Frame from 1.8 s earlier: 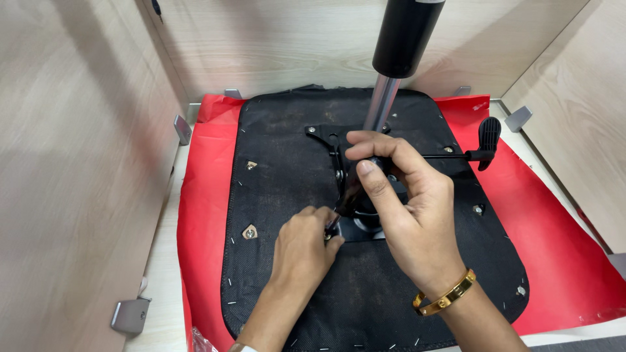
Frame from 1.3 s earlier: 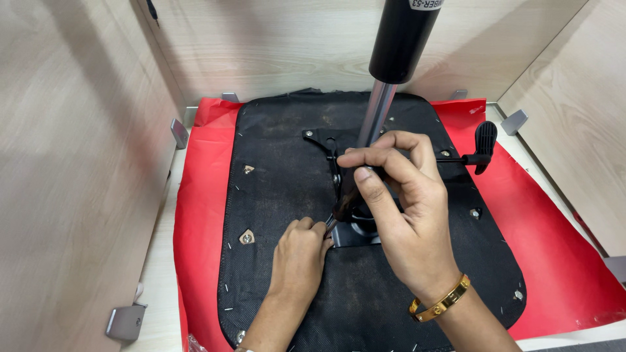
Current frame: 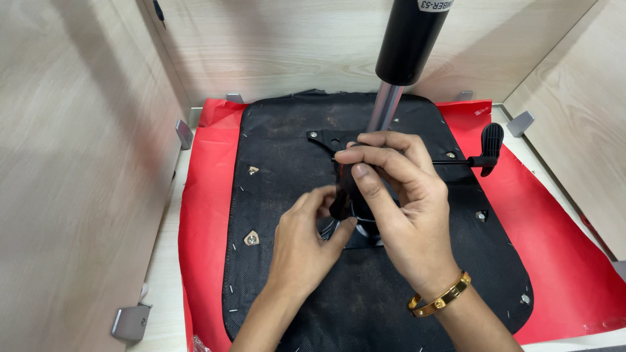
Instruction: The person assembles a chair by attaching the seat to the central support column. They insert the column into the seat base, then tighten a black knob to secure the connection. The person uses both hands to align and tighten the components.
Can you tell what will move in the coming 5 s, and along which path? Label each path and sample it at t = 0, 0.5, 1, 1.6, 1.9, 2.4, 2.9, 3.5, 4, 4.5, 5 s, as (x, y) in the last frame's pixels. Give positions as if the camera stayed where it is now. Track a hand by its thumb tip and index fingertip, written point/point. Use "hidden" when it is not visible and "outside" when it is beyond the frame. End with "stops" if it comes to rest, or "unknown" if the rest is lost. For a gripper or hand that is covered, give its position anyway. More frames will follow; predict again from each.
black-handled screwdriver: (345, 190) (350, 178) (354, 174) (357, 174) (354, 184) (357, 184) (355, 179) (358, 182) (361, 180) stops
left hand: (354, 221)/(338, 191) (383, 192)/(350, 135) (369, 195)/(363, 130) (378, 192)/(356, 141) (378, 194)/(376, 129) (380, 192)/(377, 134) (381, 193)/(366, 134) (377, 192)/(373, 124) (382, 198)/(377, 136) (377, 190)/(379, 142) (378, 186)/(379, 130)
right hand: (358, 169)/(344, 154) (346, 191)/(358, 184) (354, 179)/(370, 178) (359, 166)/(377, 169) (364, 173)/(366, 158) (361, 172)/(376, 158) (362, 171)/(373, 159) (365, 173)/(377, 159) (373, 172)/(385, 156) (361, 172)/(383, 151) (372, 173)/(377, 158)

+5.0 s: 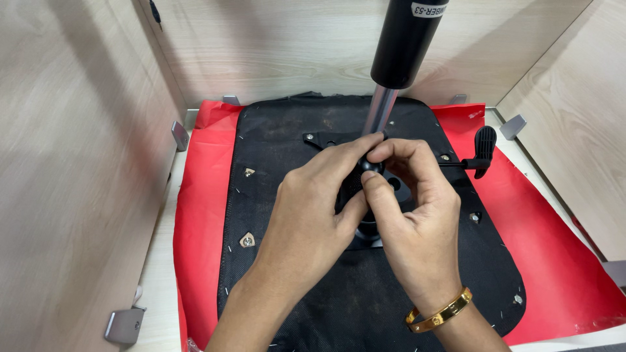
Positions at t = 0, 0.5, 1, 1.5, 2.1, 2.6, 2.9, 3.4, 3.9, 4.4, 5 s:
left hand: (375, 188)/(376, 133) (372, 190)/(367, 131) (375, 191)/(365, 133) (379, 194)/(364, 137) (378, 201)/(369, 132) (378, 193)/(362, 134) (377, 194)/(365, 133) (376, 190)/(364, 132) stops
right hand: (369, 175)/(374, 161) (362, 171)/(374, 158) (357, 172)/(375, 160) (372, 173)/(373, 155) (387, 172)/(366, 154) (362, 167)/(357, 154) (377, 164)/(356, 156) (361, 171)/(350, 157) (360, 171)/(355, 157) (367, 169)/(365, 148) (366, 169)/(359, 151)

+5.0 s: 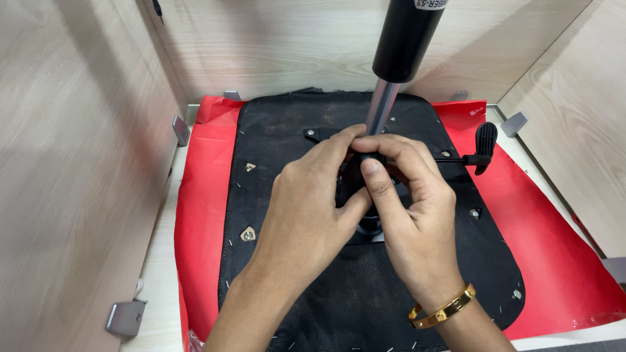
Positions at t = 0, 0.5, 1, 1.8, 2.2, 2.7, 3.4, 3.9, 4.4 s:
right hand: (366, 163)/(359, 146) (358, 170)/(355, 152) (354, 175)/(354, 157) (355, 173)/(364, 151) (368, 168)/(365, 157) (365, 168)/(371, 148) (364, 169)/(361, 156) (369, 171)/(373, 154) (377, 167)/(378, 151)

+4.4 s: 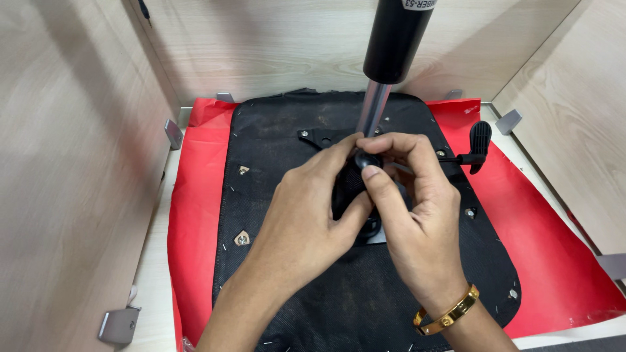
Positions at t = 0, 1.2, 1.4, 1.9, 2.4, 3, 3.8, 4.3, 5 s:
black-handled screwdriver: (354, 178) (358, 181) (354, 184) (350, 177) (350, 171) (353, 167) (346, 169) (343, 173) (347, 167)
left hand: (374, 197)/(361, 136) (378, 196)/(364, 151) (371, 201)/(355, 164) (361, 193)/(353, 156) (365, 191)/(352, 155) (373, 184)/(352, 151) (367, 192)/(351, 155) (370, 188)/(349, 151) (370, 189)/(351, 135)
right hand: (369, 170)/(370, 154) (372, 175)/(365, 155) (356, 178)/(358, 160) (345, 183)/(358, 160) (349, 173)/(364, 158) (353, 167)/(356, 140) (352, 170)/(355, 147) (343, 168)/(352, 151) (357, 156)/(344, 141)

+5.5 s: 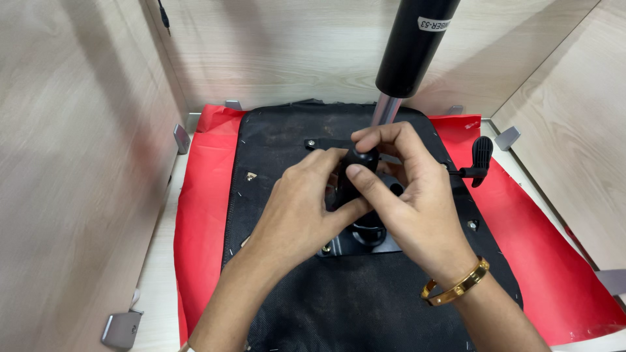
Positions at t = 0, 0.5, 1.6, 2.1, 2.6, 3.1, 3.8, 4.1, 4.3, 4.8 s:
black-handled screwdriver: (352, 172) (354, 177) (362, 170) (353, 176) (350, 177) (351, 182) (352, 190) (364, 188) (357, 191) (351, 185)
left hand: (372, 202)/(352, 163) (375, 204)/(354, 171) (370, 208)/(353, 183) (358, 211)/(340, 180) (364, 210)/(347, 177) (364, 215)/(340, 193) (362, 221)/(345, 194) (362, 221)/(362, 186) (365, 219)/(354, 185) (353, 216)/(337, 187)
right hand: (355, 170)/(362, 149) (356, 164)/(366, 154) (356, 166)/(361, 144) (362, 167)/(348, 153) (357, 172)/(346, 147) (357, 171)/(353, 159) (346, 179)/(365, 169) (359, 177)/(367, 163) (352, 177)/(361, 168) (363, 169)/(355, 156)

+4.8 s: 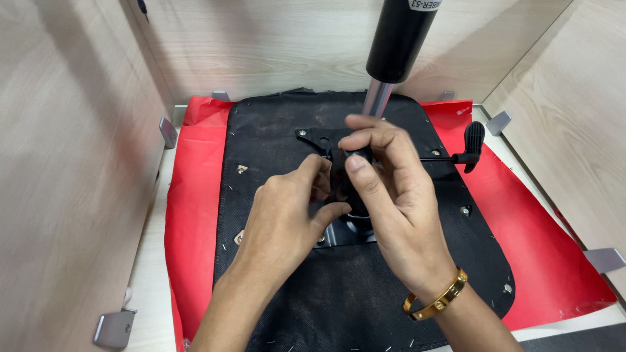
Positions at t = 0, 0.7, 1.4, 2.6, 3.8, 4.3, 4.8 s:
left hand: (346, 209)/(329, 178) (356, 200)/(336, 167) (355, 206)/(331, 172) (371, 197)/(353, 149) (369, 189)/(352, 139) (356, 193)/(345, 141) (366, 190)/(347, 136)
right hand: (356, 159)/(347, 147) (352, 162)/(343, 150) (352, 167)/(347, 144) (350, 160)/(367, 157) (363, 153)/(356, 141) (363, 145)/(343, 136) (351, 154)/(347, 139)

